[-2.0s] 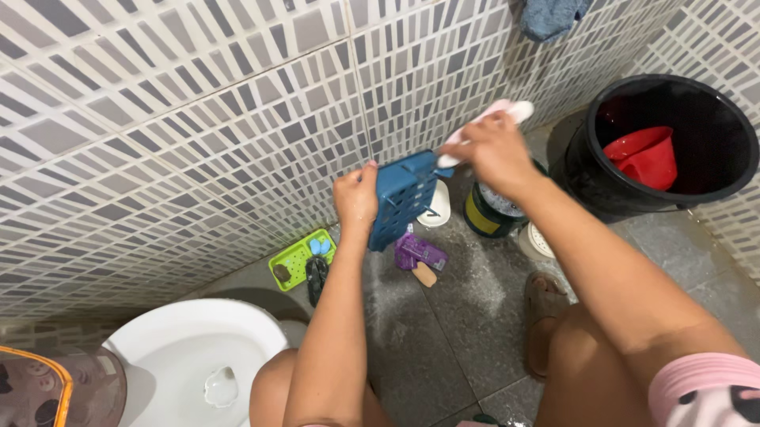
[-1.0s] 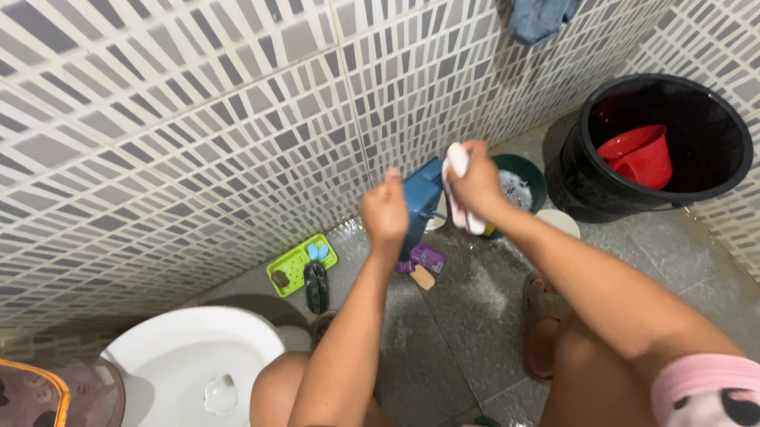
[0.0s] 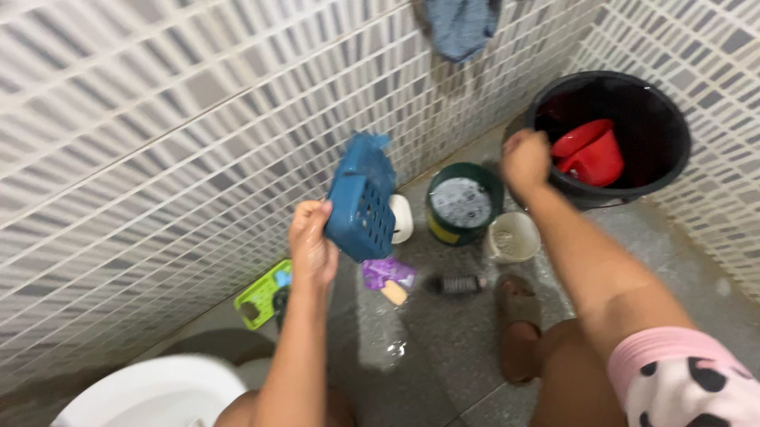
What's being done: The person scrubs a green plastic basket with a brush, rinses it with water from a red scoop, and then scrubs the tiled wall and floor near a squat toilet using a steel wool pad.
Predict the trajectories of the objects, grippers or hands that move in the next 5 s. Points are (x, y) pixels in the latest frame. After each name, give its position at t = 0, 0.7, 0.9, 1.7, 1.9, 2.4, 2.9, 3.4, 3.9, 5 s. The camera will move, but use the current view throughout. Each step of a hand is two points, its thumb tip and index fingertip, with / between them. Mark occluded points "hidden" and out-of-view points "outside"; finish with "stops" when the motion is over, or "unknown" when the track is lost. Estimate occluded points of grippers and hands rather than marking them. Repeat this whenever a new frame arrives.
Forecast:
blue plastic soap caddy: (362, 198) (445, 161) (458, 165) (359, 222) (345, 232) (344, 281) (358, 280) (376, 257) (386, 209) (302, 255)
red water scoop: (589, 153) (563, 120) (596, 78) (334, 130) (234, 152) (187, 209) (240, 227) (369, 197) (540, 74) (543, 137)
left hand: (327, 201)/(326, 210) (423, 169)/(422, 161) (437, 151)/(445, 136) (357, 197)/(356, 194) (322, 216)/(323, 215) (354, 266)/(354, 252) (363, 260)/(357, 247) (378, 274)/(387, 265) (353, 243)/(365, 239) (283, 259)/(269, 258)
right hand: (506, 149)/(509, 153) (566, 159)/(563, 163) (611, 145)/(610, 135) (421, 139)/(421, 159) (370, 217)/(339, 194) (304, 255)/(271, 242) (317, 262)/(303, 256) (422, 187)/(407, 180) (545, 110)/(557, 78) (386, 269)/(389, 254)

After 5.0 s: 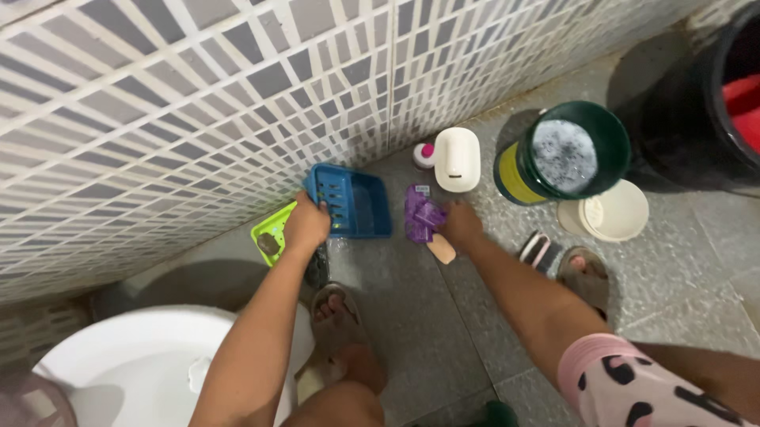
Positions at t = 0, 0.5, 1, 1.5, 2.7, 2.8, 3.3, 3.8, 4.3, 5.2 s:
bunch of purple sachets: (422, 213) (423, 211) (421, 219) (428, 224) (349, 181) (349, 184) (349, 201) (346, 201) (339, 194) (352, 188)
small white bottle with pink cap: (424, 155) (424, 155) (424, 155) (424, 155) (424, 155) (424, 155) (403, 152) (338, 166) (305, 174) (305, 174)
left hand: (324, 201)/(306, 197) (325, 219)/(303, 228) (338, 223)/(321, 213) (350, 221)/(342, 214) (336, 215)/(327, 206) (342, 214)/(337, 199) (342, 213)/(349, 203) (345, 209)/(342, 197) (335, 216)/(332, 206) (347, 229)/(353, 220)
right hand: (437, 229)/(443, 212) (435, 228)/(445, 204) (443, 220)/(449, 214) (420, 224)/(422, 199) (367, 178)/(369, 175) (361, 179)/(348, 167) (416, 157)/(412, 149) (362, 190)/(354, 179) (366, 212)/(352, 186) (411, 187)/(418, 185)

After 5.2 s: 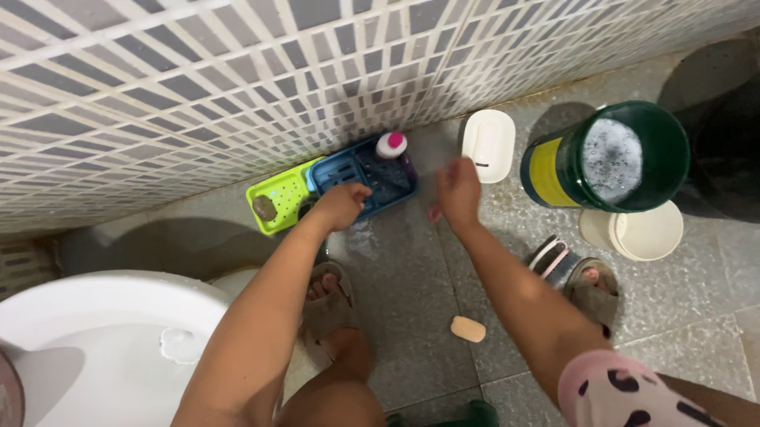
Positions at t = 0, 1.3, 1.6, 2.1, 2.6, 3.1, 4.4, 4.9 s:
blue plastic soap caddy: (363, 179) (363, 179) (363, 179) (385, 183) (445, 210) stops
lime green perforated soap basket: (286, 195) (286, 195) (286, 195) (286, 195) (286, 195) (336, 196) (335, 193) (342, 170)
small pink scissors: (436, 211) (436, 211) (443, 209) (384, 184) (417, 167) stops
black scrubbing brush: (311, 216) (316, 221) (318, 219) (358, 250) (354, 210) (393, 246) hidden (414, 246)
light blue soap piece: (311, 177) (311, 177) (311, 177) (311, 177) (311, 177) (311, 177) hidden (370, 182)
left hand: (362, 205)/(369, 196) (322, 235)/(308, 221) (333, 231)/(322, 226) (362, 228)/(352, 220) (349, 211)/(346, 200) (309, 217)/(299, 214) (302, 190)/(302, 183) (306, 175)/(302, 168)
right hand: (442, 172)/(450, 171) (444, 198)/(462, 186) (442, 204)/(449, 200) (400, 179)/(397, 167) (353, 222)/(354, 196) (396, 240)/(406, 224) (329, 204)/(334, 174) (399, 184)/(402, 166)

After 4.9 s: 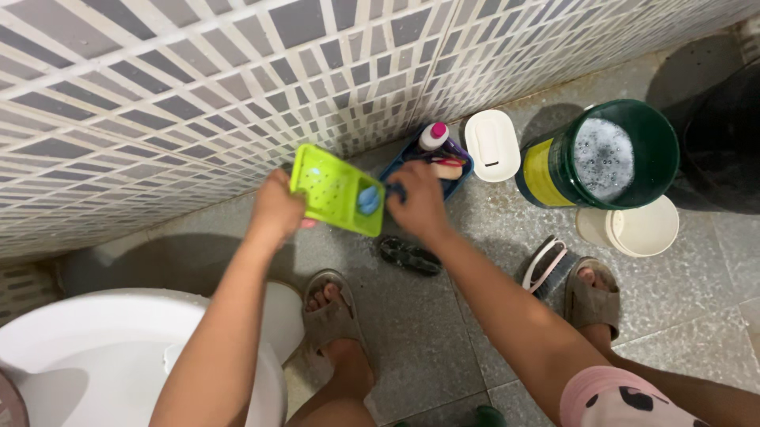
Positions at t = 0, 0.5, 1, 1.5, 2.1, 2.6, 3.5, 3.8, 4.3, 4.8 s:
pink and white scrub brush: (547, 268) (547, 268) (553, 268) (657, 194) (642, 173) outside (659, 388) (615, 283) (575, 305) outside
lime green perforated soap basket: (338, 190) (384, 164) (461, 179) (515, 183) (545, 184) (625, 165) (577, 251) (553, 243) (552, 264) (528, 259)
light blue soap piece: (367, 196) (404, 192) stops
light blue soap piece: (370, 205) (406, 214) (441, 223) stops
left hand: (303, 194)/(298, 187) (352, 188)/(356, 177) (390, 188)/(383, 165) (428, 184)/(433, 179) (442, 171)/(447, 165) (477, 147)/(487, 126) (434, 171)/(441, 146) (415, 176)/(409, 140) (402, 179)/(408, 145) (400, 176)/(406, 137)
right hand: (396, 196)/(398, 178) (408, 228)/(409, 209) (525, 250)/(560, 236) (647, 166)/(635, 156) (591, 179)/(599, 178) (596, 207)/(598, 111) (475, 222)/(490, 164) (487, 196)/(499, 143) (488, 212)/(487, 160) (496, 193)/(520, 120)

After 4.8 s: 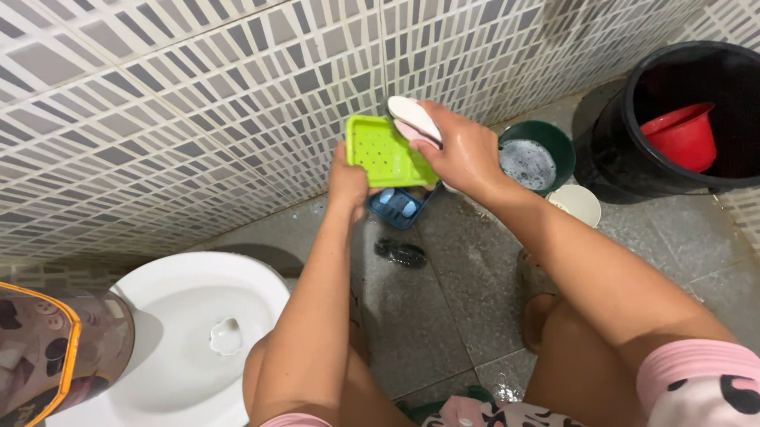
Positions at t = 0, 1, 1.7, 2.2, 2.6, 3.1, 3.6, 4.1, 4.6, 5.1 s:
pink and white scrub brush: (422, 130) (398, 144) (385, 174) (434, 124) (436, 154) (459, 114) (476, 130) (444, 129) (415, 168) (446, 158)
lime green perforated soap basket: (392, 152) (410, 158) (387, 136) (392, 134) (382, 130) (393, 156) (419, 161) (399, 175) (411, 199) (399, 181)
left hand: (363, 163)/(366, 139) (378, 171)/(381, 149) (338, 140)/(343, 141) (352, 137)/(354, 141) (342, 141)/(344, 149) (361, 176)/(360, 163) (357, 135)/(369, 170) (351, 134)/(366, 170) (343, 133)/(374, 165) (363, 133)/(376, 172)
right hand: (407, 153)/(412, 112) (399, 169)/(397, 134) (386, 189)/(386, 154) (431, 140)/(435, 105) (422, 156)/(424, 143) (449, 163)/(440, 122) (456, 144)/(465, 137) (426, 151)/(439, 126) (437, 176)/(418, 148) (444, 175)/(429, 145)

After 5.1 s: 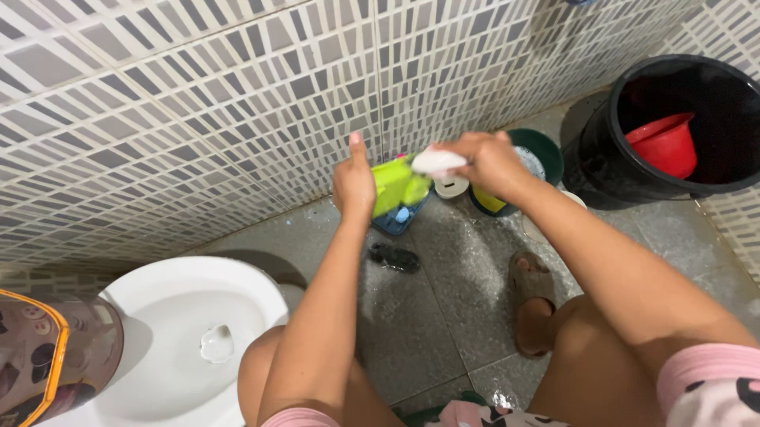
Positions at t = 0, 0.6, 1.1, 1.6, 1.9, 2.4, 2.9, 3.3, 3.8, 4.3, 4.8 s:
pink and white scrub brush: (439, 163) (439, 159) (405, 191) (455, 140) (457, 185) (448, 147) (431, 188) (459, 140) (443, 136) (455, 157) (454, 169)
lime green perforated soap basket: (394, 186) (409, 177) (399, 158) (400, 160) (416, 141) (397, 160) (377, 168) (389, 166) (404, 182) (392, 200) (391, 199)
left hand: (359, 139)/(372, 177) (380, 153)/(388, 160) (347, 160)/(367, 157) (348, 159)/(365, 156) (357, 158)/(384, 149) (350, 120)/(378, 126) (331, 140)/(357, 140) (387, 132)/(382, 150) (402, 142)/(394, 165) (390, 144)/(386, 166) (391, 146)/(385, 165)
right hand: (438, 179)/(423, 151) (439, 170)/(442, 145) (400, 199)/(409, 163) (450, 159)/(466, 125) (452, 153)/(444, 153) (445, 159)/(456, 121) (428, 192)/(436, 164) (461, 154)/(454, 124) (453, 156)/(448, 124) (456, 178)/(425, 174) (457, 187)/(430, 190)

